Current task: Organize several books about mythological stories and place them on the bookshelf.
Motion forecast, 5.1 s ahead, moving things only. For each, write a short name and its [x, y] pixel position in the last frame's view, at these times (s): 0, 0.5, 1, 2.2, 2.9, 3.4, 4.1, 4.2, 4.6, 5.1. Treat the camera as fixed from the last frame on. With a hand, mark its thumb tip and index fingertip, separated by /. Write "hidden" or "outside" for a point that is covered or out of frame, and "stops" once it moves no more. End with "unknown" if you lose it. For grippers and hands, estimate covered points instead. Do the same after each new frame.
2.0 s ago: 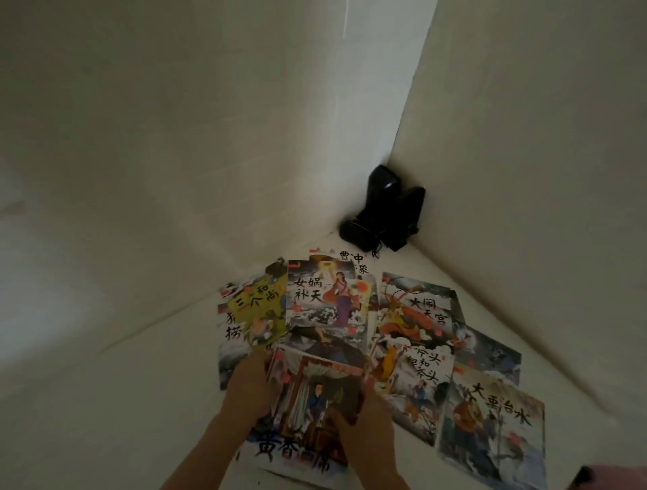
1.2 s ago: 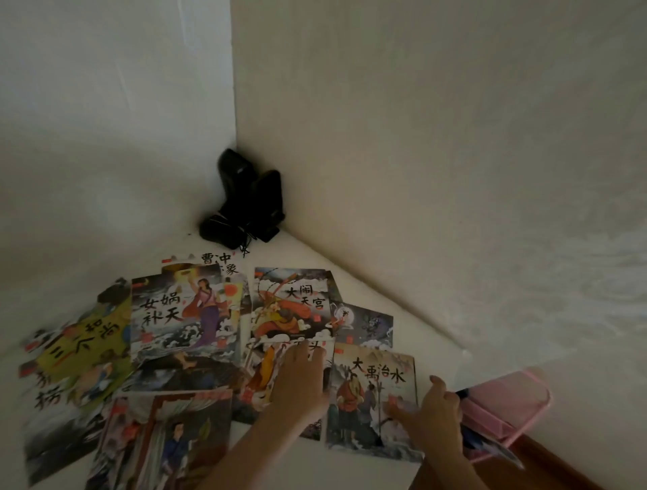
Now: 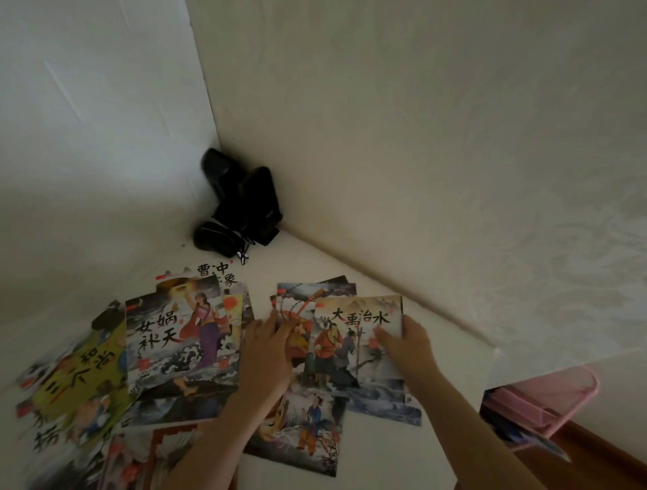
tan picture book 大禹治水: [359, 343] [344, 346] [343, 349] hidden hidden hidden hidden hidden hidden hidden
gray-blue picture book 精卫填海: [382, 404] [396, 369] [447, 352] [337, 319] [348, 302] [310, 360] [324, 333] [321, 329] [305, 353] [227, 403]
red-brown picture book 黄香温席: [157, 460] [157, 460] [157, 460] [157, 460] [157, 460] [157, 460] [157, 460] [157, 460] [157, 460] outside
left hand: [288, 342]/[290, 321] [330, 347]/[293, 310] [320, 334]/[292, 303] [319, 305]/[311, 285] [318, 303]/[306, 288] [291, 358]/[271, 344] [301, 338]/[292, 309] [306, 339]/[294, 306] [264, 349]/[259, 333] outside/[113, 478]
right hand: [375, 326]/[379, 320] [398, 349]/[415, 349] [483, 329]/[483, 331] [362, 318]/[383, 294] [369, 309]/[384, 298] [332, 352]/[357, 334] [347, 349]/[367, 322] [350, 347]/[369, 321] [346, 364]/[369, 329] [189, 489]/[254, 436]

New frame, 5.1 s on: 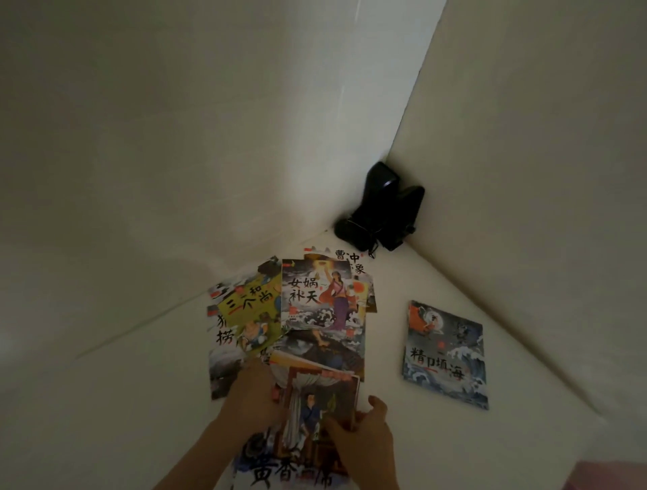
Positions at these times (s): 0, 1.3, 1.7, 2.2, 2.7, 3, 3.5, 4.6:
red-brown picture book 黄香温席: [301, 429] [458, 354] stops
picture book 女娲补天 with woman in purple: [315, 294] [315, 294] [317, 295] [330, 314] [409, 255] [344, 262] [388, 262] [309, 318]
yellow-green picture book 三个和尚: [253, 312] [253, 312] [254, 316] [259, 319] [289, 314] [261, 302] [259, 293] [267, 295]
dark picture book 猴子捞月: [227, 359] [227, 359] [253, 371] [246, 371] [273, 363] [256, 361] [265, 372] hidden
picture book 木兰从军 with warrior: hidden [326, 356] [326, 356] [314, 373] [365, 331] [302, 336] [294, 325] [325, 373]
left hand: [289, 402]/[274, 382] [329, 282]/[319, 265] [245, 318]/[211, 325] [257, 326]/[221, 284] [270, 325]/[258, 297] [250, 288]/[252, 278] [279, 326]/[268, 296] [275, 339]/[261, 312]
right hand: [325, 414]/[369, 398] [399, 297]/[412, 280] [321, 293]/[364, 267] [330, 316]/[369, 303] [421, 261]/[434, 246] [360, 268]/[363, 255] [397, 272]/[415, 260] [311, 324]/[335, 320]

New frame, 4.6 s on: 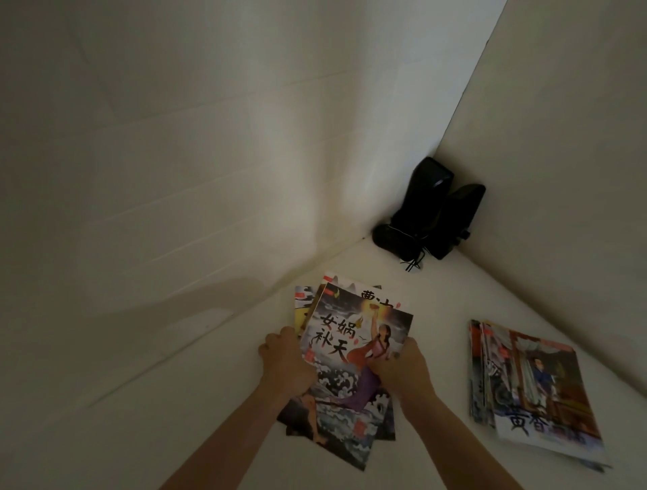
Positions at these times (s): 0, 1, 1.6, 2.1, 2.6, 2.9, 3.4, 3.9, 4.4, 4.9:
picture book 女娲补天 with woman in purple: [353, 346] [398, 321] [409, 325] [408, 317] [557, 396] [548, 395] [541, 403] [568, 361] [581, 371] [562, 372]
left hand: [316, 372]/[297, 338] [347, 337]/[352, 308] [391, 303]/[374, 291] [368, 324]/[362, 309] [523, 401]/[500, 368] [535, 399]/[478, 354] [517, 397]/[490, 353] [538, 366]/[515, 312] [527, 305]/[531, 313] [520, 370]/[518, 328]
right hand: [358, 355]/[384, 346] [411, 350]/[435, 329] [462, 308]/[444, 313] [438, 336]/[448, 314] [587, 417]/[585, 417] [566, 391]/[598, 388] [534, 407]/[564, 392] [547, 371]/[583, 353] [622, 341]/[601, 348] [541, 382]/[579, 365]

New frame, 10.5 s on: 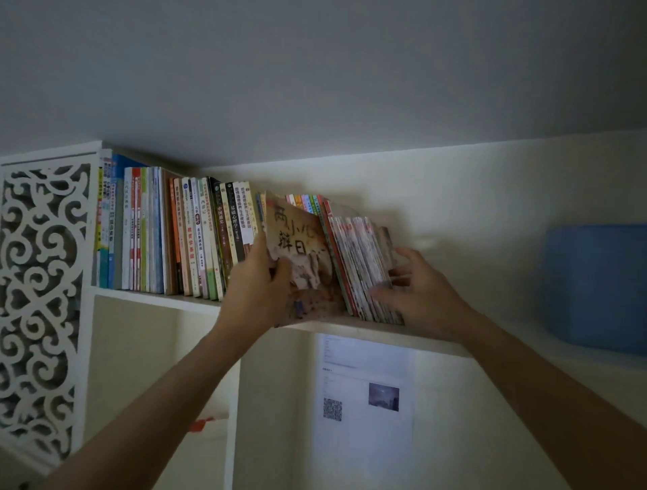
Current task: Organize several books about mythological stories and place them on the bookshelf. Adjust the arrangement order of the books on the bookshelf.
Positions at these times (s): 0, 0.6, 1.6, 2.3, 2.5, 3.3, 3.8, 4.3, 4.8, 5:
thin tan picture book 两小儿辩日: [301, 261] [410, 244] [380, 269] [386, 277] [386, 277] hidden hidden hidden hidden hidden
left hand: [283, 252]/[284, 241] [399, 246]/[394, 240] [361, 304]/[345, 239] [333, 290]/[314, 221] [312, 277]/[299, 219] [259, 276]/[240, 217] [220, 257]/[196, 203] [212, 255]/[196, 204] [190, 202]/[184, 177] [194, 192]/[188, 172]
right hand: [369, 289]/[387, 248] [424, 298]/[430, 253] [360, 292]/[364, 216] [330, 269]/[322, 194] [314, 268]/[314, 187] [242, 247]/[238, 170] [209, 226]/[208, 166] [196, 228]/[200, 164] [189, 214]/[193, 173] [194, 212]/[194, 173]

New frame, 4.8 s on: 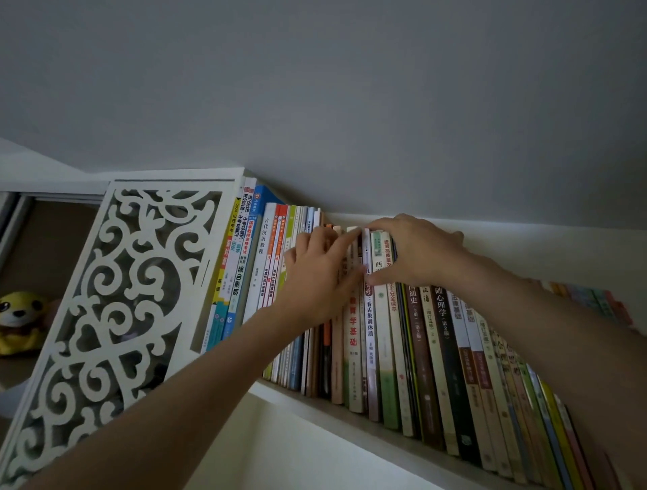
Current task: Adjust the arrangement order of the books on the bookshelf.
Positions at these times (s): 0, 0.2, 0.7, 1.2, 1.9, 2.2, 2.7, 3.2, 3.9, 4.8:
white book with brown spine 论语孟子选读: [363, 319] [363, 319] [363, 319] [363, 319] [363, 319] [355, 312] [355, 319] [347, 320] [331, 328] [338, 310]
left hand: [364, 262]/[356, 225] [370, 248]/[360, 219] [372, 249]/[362, 221] [363, 250]/[354, 220] [364, 274]/[352, 281] [357, 255]/[353, 269] [368, 306]/[360, 313] [356, 309]/[352, 309] [297, 313]/[296, 309] [313, 294]/[312, 290]
right hand: [360, 279]/[364, 222] [365, 276]/[365, 221] [365, 269]/[366, 219] [361, 277]/[366, 221] [369, 312]/[383, 220] [364, 314]/[385, 235] [386, 316]/[408, 242] [388, 313]/[402, 237] [392, 289]/[399, 246] [405, 268]/[403, 232]

